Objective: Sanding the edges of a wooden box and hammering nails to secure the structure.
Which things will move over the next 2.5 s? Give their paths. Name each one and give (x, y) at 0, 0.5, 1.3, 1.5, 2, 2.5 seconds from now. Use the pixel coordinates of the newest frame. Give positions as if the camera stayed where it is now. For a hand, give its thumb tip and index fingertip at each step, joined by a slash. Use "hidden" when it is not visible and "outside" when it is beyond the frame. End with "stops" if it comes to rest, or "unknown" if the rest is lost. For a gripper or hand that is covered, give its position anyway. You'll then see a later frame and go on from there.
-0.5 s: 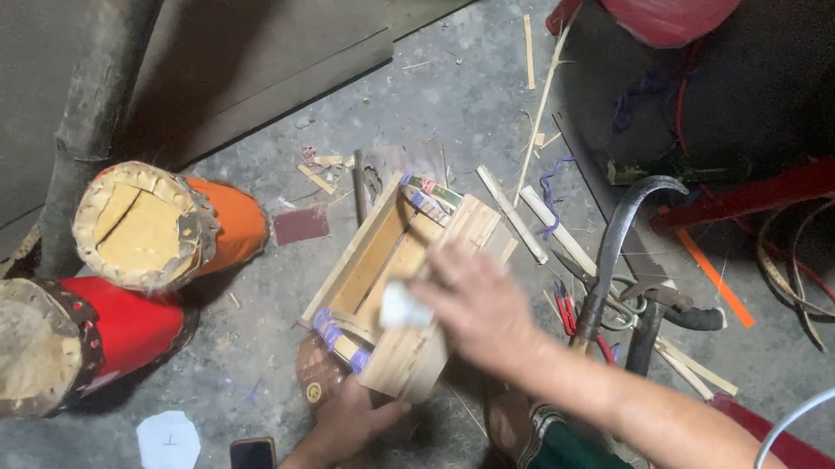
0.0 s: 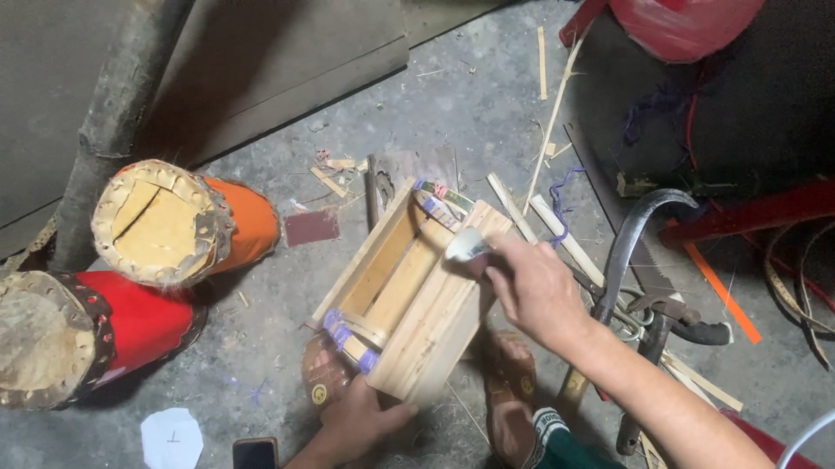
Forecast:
folded piece of sandpaper: (470, 251) (491, 211) (445, 261) (466, 235) (426, 275) (456, 275)
right hand: (491, 260)/(485, 248) (518, 232)/(504, 206) (456, 270)/(445, 253) (471, 260)/(447, 246) (450, 272)/(432, 260) (487, 266)/(449, 264)

